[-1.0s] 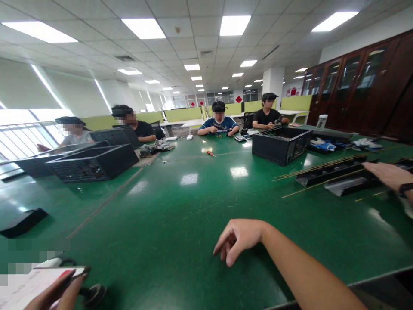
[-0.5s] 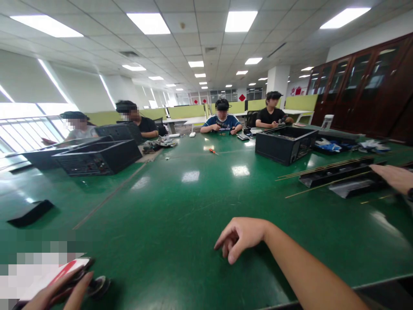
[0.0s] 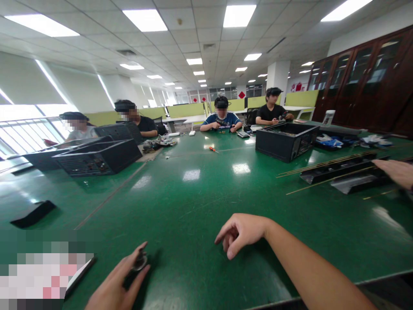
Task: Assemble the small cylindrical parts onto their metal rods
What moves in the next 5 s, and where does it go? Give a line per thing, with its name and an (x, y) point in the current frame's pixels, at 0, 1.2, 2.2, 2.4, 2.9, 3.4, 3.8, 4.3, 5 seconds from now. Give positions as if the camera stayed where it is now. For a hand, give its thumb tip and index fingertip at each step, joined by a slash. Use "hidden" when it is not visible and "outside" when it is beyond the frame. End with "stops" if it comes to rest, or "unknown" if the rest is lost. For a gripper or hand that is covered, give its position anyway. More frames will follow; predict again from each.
dark metal cylinder with rod: (139, 260) (217, 220) (217, 220) (217, 220) (216, 220) (216, 220) (216, 219) stops
left hand: (143, 266)/(144, 245) (221, 225)/(223, 216) (220, 226)/(222, 216) (220, 227)/(222, 217) (220, 226)/(222, 216) (220, 226)/(221, 216) (219, 225)/(220, 216) stops
right hand: (231, 261)/(215, 245) (226, 221)/(225, 220) (227, 222)/(226, 221) (226, 222)/(225, 221) (226, 221)/(226, 221) (227, 221)/(226, 221) stops

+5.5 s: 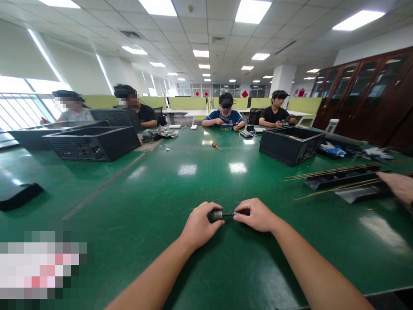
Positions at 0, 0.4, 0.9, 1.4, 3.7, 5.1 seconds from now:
dark metal cylinder with rod: (217, 215) (216, 215) (216, 214) (214, 212) (88, 294) hidden
small dark cylindrical part: (243, 212) (244, 212) (244, 211) (244, 209) (230, 232) hidden
left hand: (221, 222)/(222, 211) (220, 221)/(222, 211) (219, 221)/(221, 211) (219, 219)/(219, 209) (177, 272)/(176, 244) unknown
right hand: (235, 218)/(233, 217) (236, 217)/(234, 216) (236, 217)/(235, 217) (237, 215)/(235, 214) (235, 237)/(226, 236) (236, 245)/(222, 237)

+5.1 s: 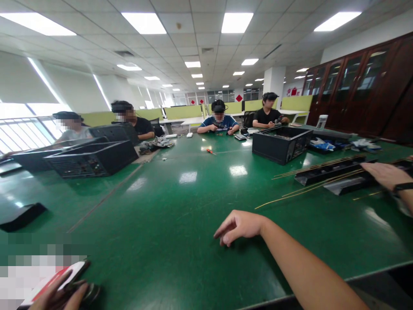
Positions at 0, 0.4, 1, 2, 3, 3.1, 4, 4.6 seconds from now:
dark metal cylinder with rod: hidden (150, 263) (212, 222) (213, 223) (212, 223) stops
right hand: (225, 245)/(214, 239) (225, 247)/(212, 237) (223, 227)/(220, 223) (222, 225)/(221, 222) stops

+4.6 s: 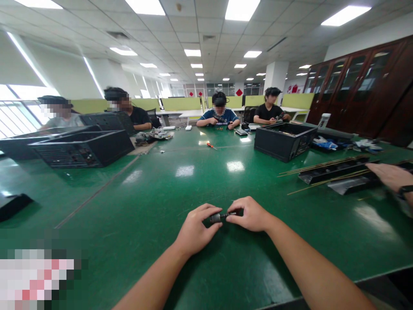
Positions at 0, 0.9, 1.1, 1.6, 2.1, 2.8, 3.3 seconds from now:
dark metal cylinder with rod: (215, 218) (214, 217) (214, 217) (212, 215) (207, 211) (157, 245) (92, 289)
small dark cylindrical part: (236, 213) (237, 211) (237, 211) (238, 209) (239, 208) (235, 205) (226, 212)
left hand: (219, 223)/(224, 213) (218, 222)/(223, 211) (218, 222)/(222, 211) (216, 220)/(220, 209) (211, 215)/(214, 205) unknown
right hand: (228, 220)/(227, 219) (229, 218)/(228, 217) (229, 218)/(229, 217) (230, 216)/(230, 215) (233, 213)/(232, 213) (234, 210)/(233, 209) (227, 216)/(222, 216)

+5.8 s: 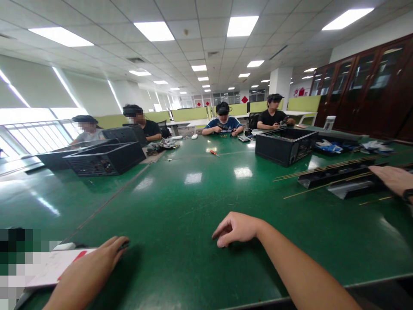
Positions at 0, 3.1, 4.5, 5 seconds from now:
dark metal cylinder with rod: (123, 246) hidden (208, 224) (208, 223)
right hand: (220, 249)/(212, 240) (220, 239)/(216, 224) (218, 229)/(217, 228) (217, 227)/(217, 227)

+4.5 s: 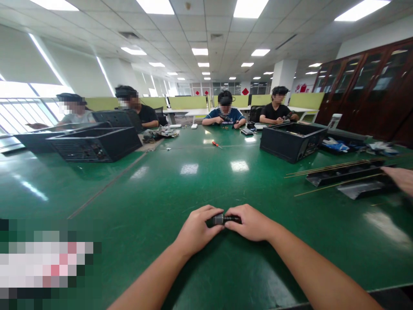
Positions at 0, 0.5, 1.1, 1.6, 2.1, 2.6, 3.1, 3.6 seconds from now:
dark metal cylinder with rod: (219, 220) (219, 220) (217, 220) (217, 220) (215, 219) (215, 218) (213, 217) (207, 209)
small dark cylindrical part: (234, 220) (234, 218) (235, 217) (236, 217) (237, 217) (237, 216) (239, 212) hidden
left hand: (222, 225)/(226, 215) (223, 227)/(226, 215) (222, 227)/(225, 214) (221, 226)/(224, 213) (219, 226)/(222, 213) (219, 225)/(221, 213) (219, 224)/(221, 211) (213, 213)/(213, 205)
right hand: (227, 226)/(225, 224) (226, 223)/(225, 223) (228, 222)/(226, 222) (228, 222)/(227, 221) (230, 223)/(228, 220) (228, 221)/(228, 221) (230, 214)/(232, 220) (234, 209)/(235, 213)

